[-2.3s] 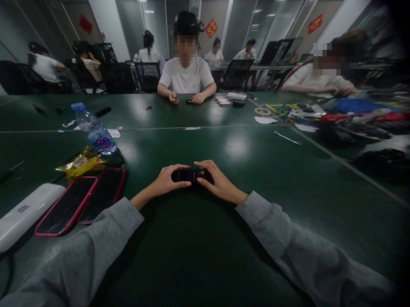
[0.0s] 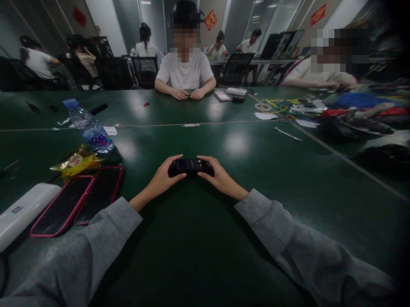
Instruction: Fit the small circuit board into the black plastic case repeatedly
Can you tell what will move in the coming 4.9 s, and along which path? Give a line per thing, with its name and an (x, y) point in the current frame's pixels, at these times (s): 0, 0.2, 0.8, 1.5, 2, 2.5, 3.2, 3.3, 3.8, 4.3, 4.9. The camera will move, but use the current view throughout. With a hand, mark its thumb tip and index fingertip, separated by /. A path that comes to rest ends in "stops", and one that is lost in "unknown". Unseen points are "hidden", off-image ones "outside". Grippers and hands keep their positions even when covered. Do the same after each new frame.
left hand: (185, 175)/(183, 156) (184, 174)/(186, 159) (183, 174)/(180, 154) (182, 172)/(179, 155) (184, 170)/(180, 155) (189, 181)/(185, 160) (188, 184)/(185, 161) (188, 185)/(185, 160) (189, 182)/(185, 162) (188, 178)/(182, 163) (187, 178)/(181, 161)

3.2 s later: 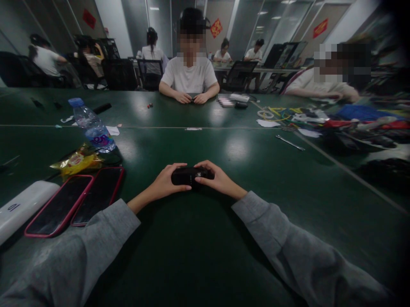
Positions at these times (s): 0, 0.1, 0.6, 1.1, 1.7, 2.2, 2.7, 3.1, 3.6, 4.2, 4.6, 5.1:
black plastic case cover: (193, 176) (193, 176) (193, 175) (192, 174) (191, 171) (195, 165) (213, 153) (211, 157) (210, 157) (207, 153) (196, 162) (194, 164)
left hand: (189, 189)/(187, 165) (189, 190)/(186, 164) (189, 187)/(187, 166) (189, 183)/(184, 167) (188, 182)/(183, 165) (183, 180)/(180, 161) (183, 180)/(183, 163) (183, 179)/(184, 162) (184, 179)/(184, 162) (183, 180)/(183, 162) (182, 179)/(179, 159) (183, 179)/(180, 158)
right hand: (197, 180)/(195, 168) (198, 179)/(196, 168) (197, 178)/(196, 168) (198, 175)/(195, 166) (197, 180)/(195, 163) (200, 172)/(201, 159) (214, 159)/(220, 150) (211, 162)/(216, 151) (211, 163)/(217, 150) (210, 162)/(216, 147) (203, 171)/(205, 154) (202, 173)/(203, 156)

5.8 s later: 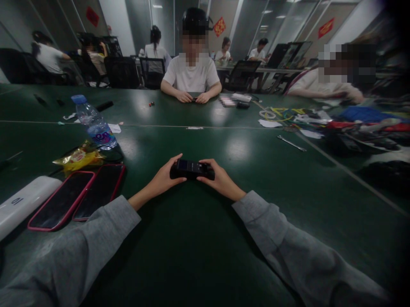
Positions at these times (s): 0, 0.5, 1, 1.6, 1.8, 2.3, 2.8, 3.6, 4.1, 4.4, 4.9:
black plastic case cover: (193, 169) (192, 173) (192, 174) (192, 173) (192, 170) (193, 170) (197, 165) (211, 155) (210, 156) (209, 157) (207, 153)
left hand: (185, 180)/(183, 154) (189, 183)/(184, 157) (188, 184)/(185, 160) (188, 180)/(186, 162) (187, 182)/(186, 162) (185, 179)/(183, 159) stops
right hand: (199, 179)/(200, 163) (199, 181)/(198, 165) (199, 182)/(198, 169) (199, 181)/(198, 167) (199, 180)/(199, 165) (199, 179)/(199, 162) (201, 175)/(201, 158) (213, 162)/(218, 150) (212, 163)/(216, 151) (212, 164)/(216, 150) (211, 162)/(214, 147)

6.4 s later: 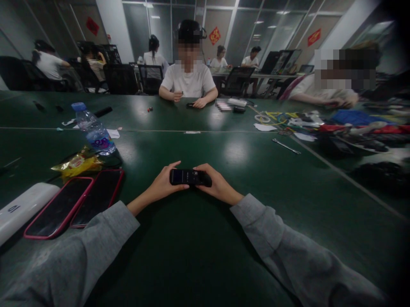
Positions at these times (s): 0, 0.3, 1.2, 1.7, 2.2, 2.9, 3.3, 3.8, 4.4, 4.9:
black plastic case cover: (190, 177) (190, 177) (190, 175) (190, 175) (194, 173) (207, 158) (203, 162) (203, 164) (193, 164) (193, 171)
left hand: (187, 187)/(180, 162) (183, 176)/(181, 163) (185, 181)/(181, 164) stops
right hand: (199, 186)/(195, 170) (199, 186)/(195, 171) (199, 185)/(196, 168) (198, 185)/(195, 167) (198, 183)/(197, 165) (209, 166)/(213, 153) (207, 171)/(209, 157) (207, 171)/(208, 157) (201, 174)/(201, 155) (199, 182)/(197, 164)

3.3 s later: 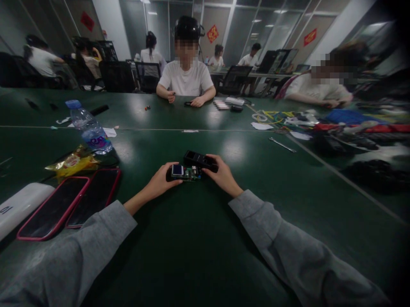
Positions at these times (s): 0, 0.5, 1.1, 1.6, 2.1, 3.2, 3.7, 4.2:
black plastic case cover: (201, 161) (201, 162) (190, 163) (190, 170) (189, 173) stops
left hand: (181, 181)/(180, 164) (180, 181)/(180, 164) (180, 181)/(178, 164) (181, 182)/(177, 161) (182, 181)/(179, 159) (180, 172)/(180, 165) (182, 181)/(180, 165) (181, 185)/(180, 166)
right hand: (204, 169)/(206, 156) (204, 170)/(206, 156) (199, 172)/(199, 154) (197, 180)/(195, 163) (195, 183)/(194, 165) (196, 185)/(193, 171) (196, 184)/(194, 169) (195, 184)/(194, 167)

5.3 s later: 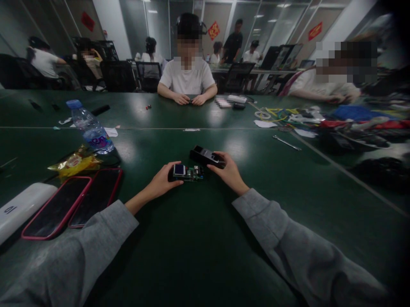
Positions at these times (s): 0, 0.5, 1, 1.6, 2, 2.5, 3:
black plastic case cover: (207, 158) (204, 160) (203, 160) (191, 164) (193, 169) (191, 174) (189, 176)
left hand: (182, 182)/(182, 162) (182, 181)/(181, 161) (182, 180)/(181, 161) (183, 180)/(180, 163) (183, 182)/(177, 159) (185, 182)/(179, 161) (180, 170)/(181, 164)
right hand: (209, 166)/(214, 153) (207, 168)/(211, 152) (208, 167)/(211, 154) (201, 172)/(203, 155) (198, 180)/(199, 163) (198, 184)/(196, 167) (198, 185)/(196, 170)

